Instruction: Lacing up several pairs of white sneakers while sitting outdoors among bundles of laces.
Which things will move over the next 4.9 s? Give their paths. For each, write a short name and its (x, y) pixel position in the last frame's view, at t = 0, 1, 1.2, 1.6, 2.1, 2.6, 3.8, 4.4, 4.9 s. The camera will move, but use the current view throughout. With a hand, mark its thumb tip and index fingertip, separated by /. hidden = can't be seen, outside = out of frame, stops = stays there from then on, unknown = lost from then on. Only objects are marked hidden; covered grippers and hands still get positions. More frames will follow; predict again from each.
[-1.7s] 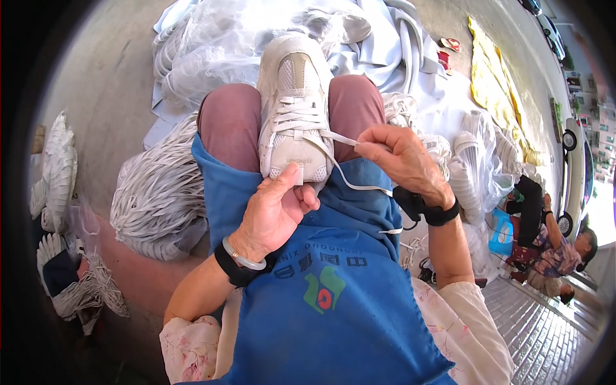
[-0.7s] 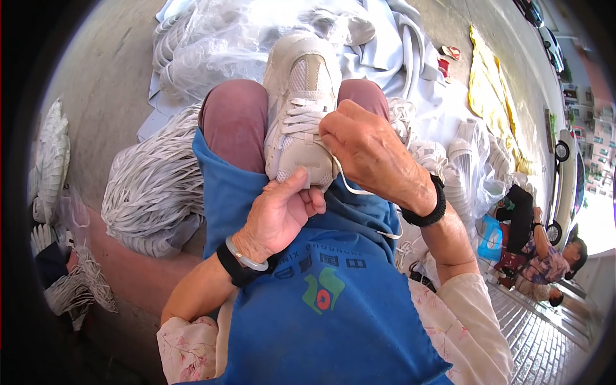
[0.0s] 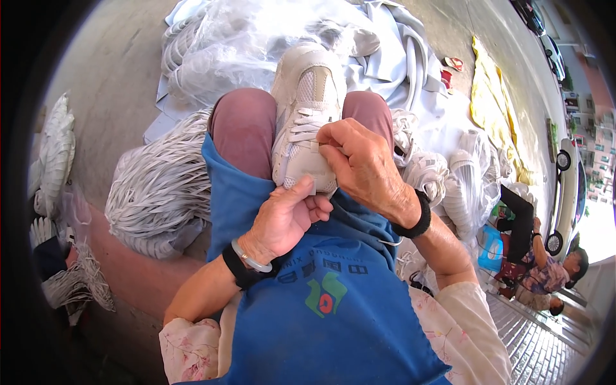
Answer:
white sneaker: (306, 117) (309, 94) (313, 124) (313, 124) (309, 124) stops
white shoelace: (306, 133) (374, 160) (318, 142) (308, 143) (309, 142) (299, 137) (308, 143) stops
left hand: (303, 176)/(322, 184) (293, 186)/(312, 200) (267, 173)/(287, 189) (100, 178)/(110, 198) (57, 201)/(62, 203) (43, 234)/(42, 230) (208, 138)/(213, 108) (251, 131)/(254, 125) (259, 151)/(257, 147)
right hand: (327, 147)/(324, 140) (282, 163)/(284, 152) (238, 290)/(228, 274) (283, 264)/(284, 245) (342, 185)/(347, 165) (363, 164)/(358, 165) (387, 161)/(384, 149) (383, 152)/(378, 145) (363, 205)/(351, 196)

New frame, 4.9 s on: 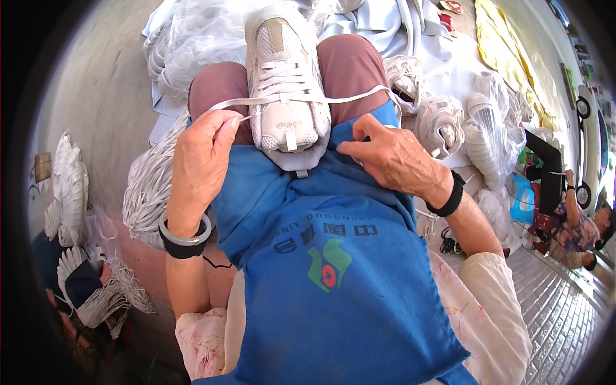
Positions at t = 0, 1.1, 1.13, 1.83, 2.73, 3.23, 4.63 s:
white shoelace: (285, 97) (291, 98) (290, 98) (285, 97) (283, 98) (286, 93) (271, 101)
left hand: (235, 120)/(235, 117) (253, 105)/(250, 108) (254, 104)/(250, 107) (244, 111)/(241, 110) (245, 121)/(247, 108) (253, 116)/(261, 103) (257, 152)/(275, 153)
right hand: (366, 157)/(350, 149) (353, 129)/(353, 125) (352, 126)/(353, 123) (332, 96)/(331, 98) (313, 127)/(329, 102) (329, 112)/(329, 96) (331, 256)/(332, 254)

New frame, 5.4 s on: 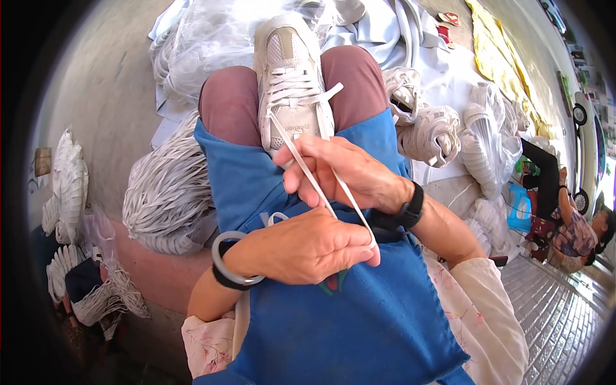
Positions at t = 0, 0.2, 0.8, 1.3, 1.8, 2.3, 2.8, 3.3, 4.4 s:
left hand: (366, 257)/(366, 263) (319, 207)/(321, 218) (264, 107)/(263, 105) (254, 106)/(260, 110) (273, 134)/(289, 155) (358, 210)/(359, 230) (111, 171)/(119, 176) (59, 214)/(58, 203) (244, 126)/(247, 125)
right hand: (306, 134)/(283, 167) (295, 142)/(284, 162) (289, 150)/(281, 171) (266, 237)/(271, 239) (277, 254)/(280, 246) (308, 142)/(281, 150) (386, 88)/(379, 101) (398, 64)/(389, 72) (355, 132)/(352, 126)

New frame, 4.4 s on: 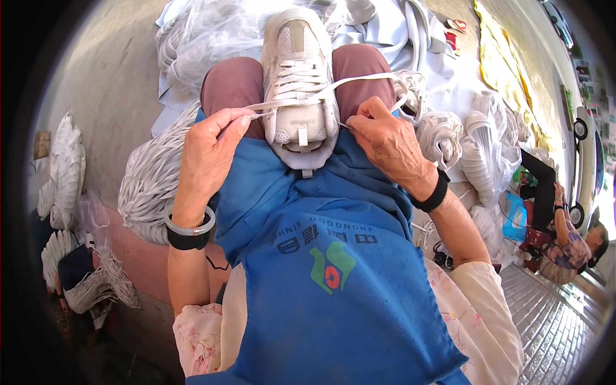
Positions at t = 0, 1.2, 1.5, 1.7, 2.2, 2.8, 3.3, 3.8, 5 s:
left hand: (248, 119)/(250, 118) (256, 106)/(257, 114) (260, 107)/(260, 114) (261, 110)/(260, 117) (262, 106)/(260, 113) (266, 132)/(254, 103) (252, 120)/(258, 103) (254, 119)/(270, 102) (270, 112)/(269, 110)
right hand: (359, 131)/(356, 125) (347, 105)/(346, 109) (345, 103)/(345, 106) (342, 103)/(344, 107) (341, 106)/(344, 112) (342, 104)/(346, 111) (327, 105)/(334, 103) (333, 122)/(336, 111) (275, 195)/(272, 190)

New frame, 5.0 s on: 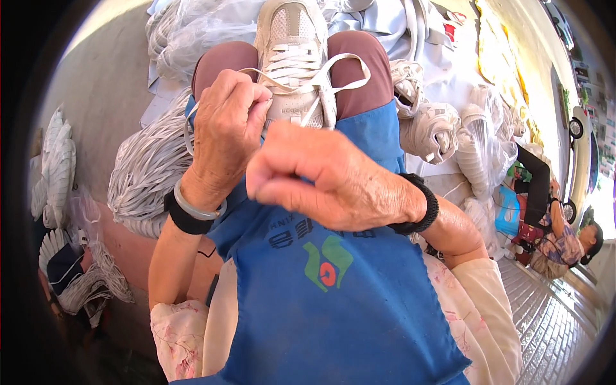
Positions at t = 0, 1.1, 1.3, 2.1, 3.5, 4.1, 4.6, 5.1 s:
white shoelace: (295, 85) (305, 85) (301, 84) (300, 92) (283, 86) (284, 83) (276, 88) (292, 87)
left hand: (264, 100)/(262, 97) (320, 171)/(340, 162) (345, 181)/(367, 166) (90, 150)/(107, 125) (251, 85)/(258, 93) (221, 87)/(235, 95) (209, 100)/(219, 102) (211, 114)/(217, 114)
right hand: (269, 190)/(267, 185) (326, 168)/(317, 134) (304, 173)/(290, 137) (409, 72)/(387, 80) (311, 102)/(311, 90) (314, 73)/(313, 65) (299, 89)/(300, 81) (324, 80)/(331, 77)

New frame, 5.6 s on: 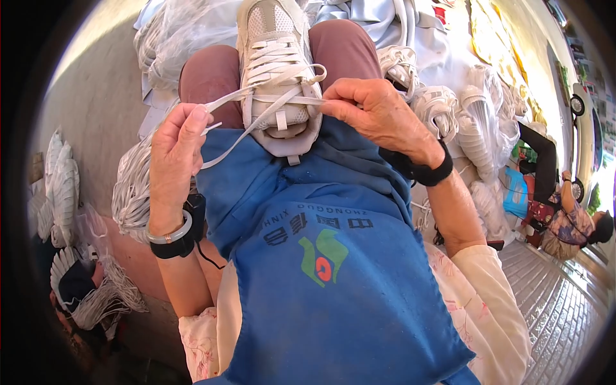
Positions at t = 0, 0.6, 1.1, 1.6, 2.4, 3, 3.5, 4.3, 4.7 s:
left hand: (204, 111)/(212, 115) (198, 97)/(206, 106) (187, 111)/(192, 95) (212, 123)/(212, 118) (228, 107)/(229, 109) (229, 105)/(229, 109) (230, 101)/(233, 109) (239, 112)/(233, 95) (231, 119)/(224, 101)
right hand: (325, 111)/(331, 106) (358, 99)/(360, 106) (326, 95)/(333, 76) (332, 69)/(328, 73) (341, 102)/(343, 93) (369, 109)/(361, 103) (345, 102)/(342, 92) (321, 88)/(323, 82) (308, 86)/(312, 81)

